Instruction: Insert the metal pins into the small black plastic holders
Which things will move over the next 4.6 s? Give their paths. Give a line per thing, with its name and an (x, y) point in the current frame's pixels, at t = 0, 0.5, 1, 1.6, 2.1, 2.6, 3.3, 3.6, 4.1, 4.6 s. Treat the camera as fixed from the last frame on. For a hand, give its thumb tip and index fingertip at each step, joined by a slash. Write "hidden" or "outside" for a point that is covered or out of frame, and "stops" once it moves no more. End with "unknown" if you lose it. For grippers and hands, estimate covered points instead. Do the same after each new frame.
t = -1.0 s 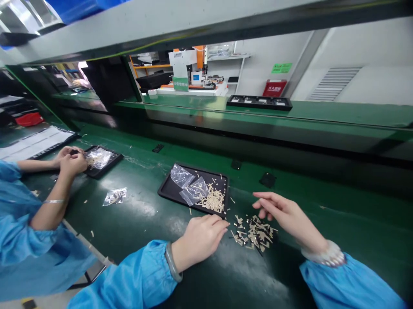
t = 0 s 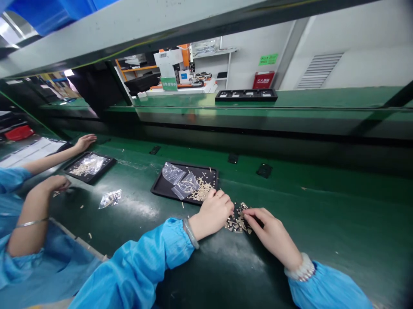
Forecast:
small beige pin piece: hidden hidden hidden hidden (227, 222) (209, 205) (205, 200) (204, 198) stops
left hand: (235, 214)/(230, 210) (234, 212)/(230, 214) (234, 232)/(228, 224) (236, 238)/(234, 240) (225, 222)/(227, 224) (206, 207)/(211, 207) (198, 190)/(198, 196) (201, 193)/(201, 198) (202, 195)/(204, 197) (202, 198)/(205, 200)
right hand: (247, 216)/(242, 215) (252, 235)/(244, 227) (255, 234)/(250, 229) (225, 246)/(222, 238) (226, 224)/(227, 235) (214, 211)/(209, 207) (214, 188)/(212, 189) (211, 188)/(208, 186) (206, 197)/(201, 196) (206, 199)/(203, 199)

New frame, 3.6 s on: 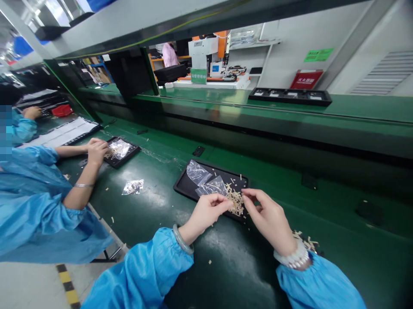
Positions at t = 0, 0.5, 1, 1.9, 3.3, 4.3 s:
left hand: (233, 202)/(230, 206) (235, 205)/(236, 207) (235, 209)/(238, 211) (233, 209)/(240, 210) (232, 210)/(237, 210) (233, 213)/(237, 213)
right hand: (245, 198)/(240, 195) (241, 210)/(235, 207) (242, 211)/(236, 210) stops

